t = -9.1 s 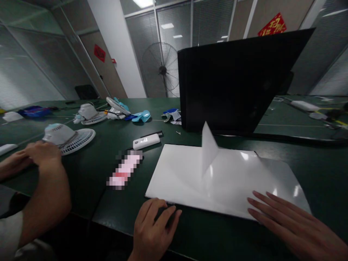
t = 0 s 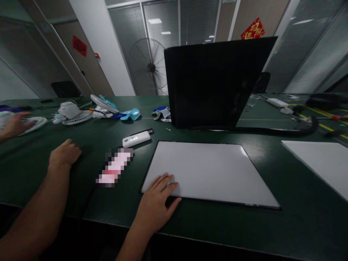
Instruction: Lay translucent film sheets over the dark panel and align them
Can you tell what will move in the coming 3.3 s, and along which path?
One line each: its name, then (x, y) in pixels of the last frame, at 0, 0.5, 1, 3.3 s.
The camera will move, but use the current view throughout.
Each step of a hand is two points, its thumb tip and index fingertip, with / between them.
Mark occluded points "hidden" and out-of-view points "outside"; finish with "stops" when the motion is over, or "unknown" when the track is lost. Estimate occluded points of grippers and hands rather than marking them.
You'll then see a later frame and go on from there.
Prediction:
translucent film sheet: hidden hidden (248, 173) (154, 165)
glossy white sheet: (324, 161) (324, 161) (324, 161) (223, 173)
left hand: (176, 196)/(178, 185) (175, 197)/(178, 184) (175, 197)/(178, 185) (173, 198)/(176, 194)

